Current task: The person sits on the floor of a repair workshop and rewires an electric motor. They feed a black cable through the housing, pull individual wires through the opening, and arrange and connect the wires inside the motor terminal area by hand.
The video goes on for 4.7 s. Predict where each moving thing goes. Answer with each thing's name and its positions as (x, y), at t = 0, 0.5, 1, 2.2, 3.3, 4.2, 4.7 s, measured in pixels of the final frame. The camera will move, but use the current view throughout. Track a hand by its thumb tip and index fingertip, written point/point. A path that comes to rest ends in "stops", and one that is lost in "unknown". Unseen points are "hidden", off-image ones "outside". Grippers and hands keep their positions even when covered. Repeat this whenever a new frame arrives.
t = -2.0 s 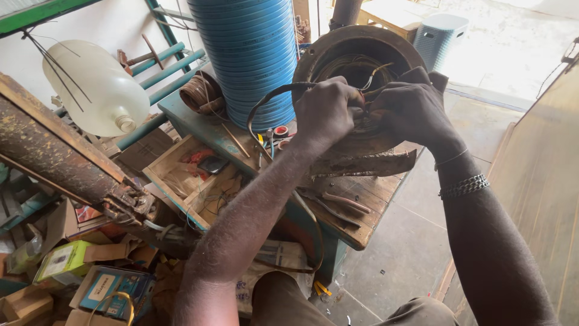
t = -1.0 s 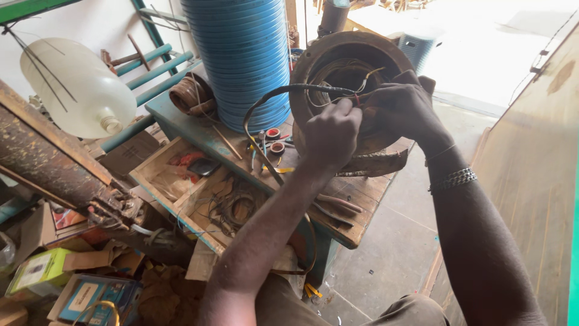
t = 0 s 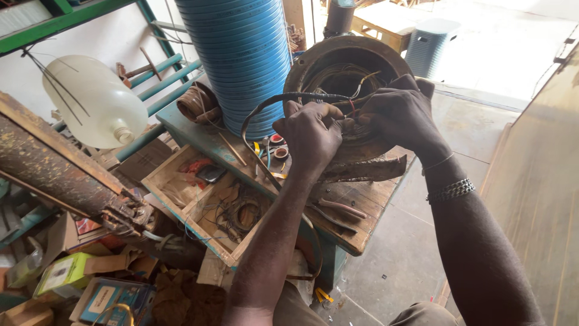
left hand: (348, 121)/(340, 118) (339, 130)/(349, 125) (296, 164)/(310, 156) (348, 139)/(353, 135) (321, 180)/(315, 170) (313, 139)/(309, 134) (308, 126)/(305, 119)
right hand: (359, 121)/(360, 114) (363, 130)/(365, 123) (337, 152)/(336, 146) (372, 130)/(370, 124) (321, 184)/(326, 168) (327, 147)/(325, 139) (325, 167)/(317, 162)

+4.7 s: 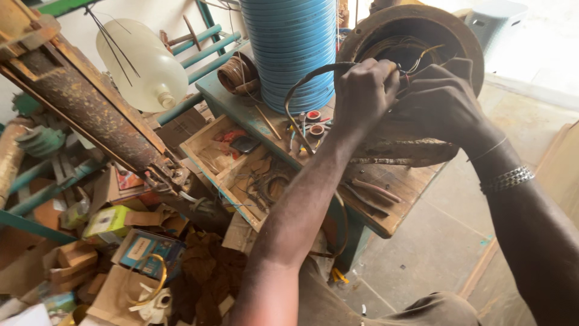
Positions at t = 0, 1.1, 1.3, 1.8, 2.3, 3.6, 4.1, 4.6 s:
flat black power cable: (296, 86) (296, 86) (296, 86) (296, 86) (296, 86) (288, 76) (279, 70) (277, 63)
left hand: (398, 75)/(395, 70) (297, 113)/(300, 105) (269, 115)/(267, 102) (378, 97)/(380, 70) (379, 92)/(383, 77) (381, 83)/(388, 75) (384, 83)/(389, 62) (376, 82)/(375, 65)
right hand: (401, 113)/(396, 108) (397, 78)/(399, 73) (403, 76)/(404, 72) (400, 85)/(403, 79) (394, 84)/(401, 79) (421, 94)/(403, 82) (392, 91)/(391, 76) (410, 43)/(401, 33)

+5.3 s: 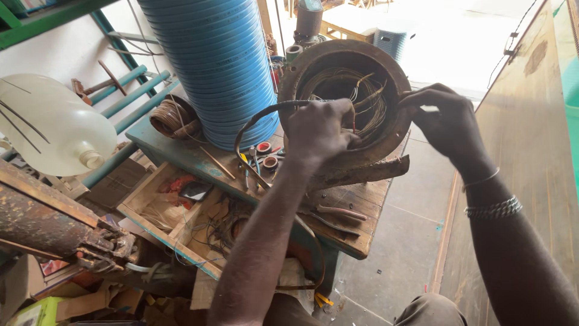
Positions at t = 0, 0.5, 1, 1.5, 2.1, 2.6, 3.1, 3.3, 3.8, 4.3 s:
cylindrical metal motor housing with windings: (344, 104) (344, 104) (344, 104) (344, 104) (344, 104) (344, 104) (344, 104) (344, 104) (343, 91) (362, 110)
flat black power cable: (250, 121) (251, 119) (241, 121) (242, 105) stops
pliers with pink handle: (335, 219) (335, 219) (335, 219) (333, 216) (297, 194) (278, 179) (272, 176) (257, 171) stops
teal-handled wire cutters: (252, 165) (252, 165) (252, 165) (252, 165) (252, 165) (245, 161) (237, 160) (230, 156) stops
left hand: (359, 137)/(347, 125) (322, 89)/(316, 89) (310, 85)/(304, 86) (245, 211)/(245, 213) (261, 222)/(259, 218) (268, 171)/(263, 173) (252, 162)/(241, 153) (225, 159)/(214, 147) (316, 43)/(291, 30) (314, 76)/(300, 58)
right hand: (408, 109)/(402, 101) (391, 99)/(390, 87) (393, 171)/(408, 162) (354, 236)/(354, 209) (291, 217)/(303, 211) (284, 202)/(272, 187) (274, 198)/(264, 182) (289, 226)/(282, 216) (385, 80)/(404, 47) (417, 109)/(445, 83)

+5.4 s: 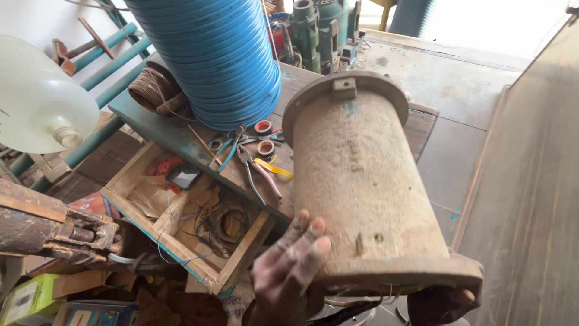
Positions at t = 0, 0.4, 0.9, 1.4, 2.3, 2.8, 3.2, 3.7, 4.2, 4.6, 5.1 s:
cylindrical metal motor housing with windings: (366, 186) (357, 135) (333, 119) (312, 206) (381, 191) (404, 216) (376, 211) (384, 194) (372, 217) (384, 261) (384, 261)
left hand: (318, 253)/(321, 240) (309, 174)/(306, 161) (285, 147)/(278, 132) (268, 211)/(249, 188) (333, 235)/(323, 196) (352, 271)/(332, 235) (335, 306)/(341, 305) outside/(351, 282) (383, 317)/(369, 271) (378, 308)/(384, 254) outside/(356, 324)
right hand: (464, 300)/(442, 258) (420, 228)/(425, 212) (391, 177)/(388, 170) (362, 258)/(368, 219) (420, 229)/(424, 203) (469, 251)/(436, 232) (475, 286)/(433, 231) (473, 259)/(453, 237) (481, 273)/(434, 248) (475, 303)/(483, 279) (397, 302)/(402, 274)

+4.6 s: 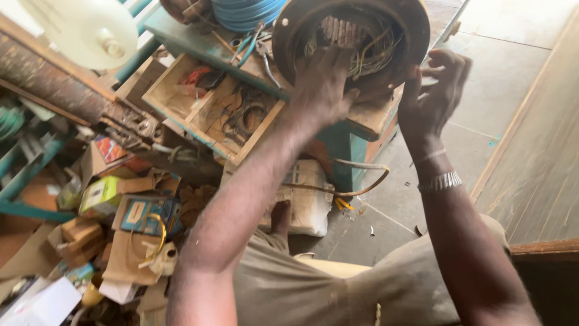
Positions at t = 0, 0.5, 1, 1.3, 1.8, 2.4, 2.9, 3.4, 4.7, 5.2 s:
flat black power cable: (366, 167) (366, 167) (366, 167) (366, 154) (371, 150) (386, 150) (376, 148) (357, 137) (366, 118) (366, 112)
left hand: (357, 96)/(357, 40) (334, 112)/(338, 90) (345, 103)/(338, 94) (341, 91)/(329, 91) (349, 96)/(352, 98) (374, 137)/(374, 129) (347, 100)/(350, 90) (331, 83)/(313, 82) (354, 104)/(349, 86) (342, 104)/(350, 78)
right hand: (414, 60)/(426, 54) (372, 96)/(377, 75) (378, 94)/(383, 75) (365, 93)/(373, 76) (371, 101)/(415, 77) (371, 112)/(384, 102) (368, 105)/(388, 94) (359, 105)/(354, 87) (372, 88)/(376, 78) (372, 91)/(376, 69)

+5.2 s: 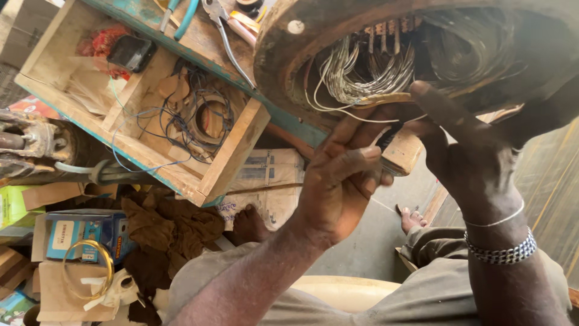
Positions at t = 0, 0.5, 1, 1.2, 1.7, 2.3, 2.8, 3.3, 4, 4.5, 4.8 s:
flat black power cable: (387, 138) (389, 134) (384, 143) (386, 147) (363, 166) (351, 148) (351, 148) (351, 148) (351, 148) hidden hidden
left hand: (371, 156)/(379, 102) (385, 141)/(388, 106) (388, 165)/(375, 142) (383, 169)/(372, 159) (343, 138)/(342, 125) (363, 135)/(360, 120) (322, 114)/(326, 116) (296, 116)/(304, 104) (302, 89)/(315, 64) (280, 71)/(301, 56) (256, 81)/(267, 64)
right hand: (408, 120)/(423, 89) (421, 118)/(427, 87) (416, 108)/(428, 75) (413, 116)/(428, 84) (415, 103)/(414, 91) (405, 108)/(405, 103) (372, 123)/(376, 104) (369, 111)/(376, 94) (354, 119)/(349, 103) (326, 140)/(329, 104) (347, 128)/(328, 104)

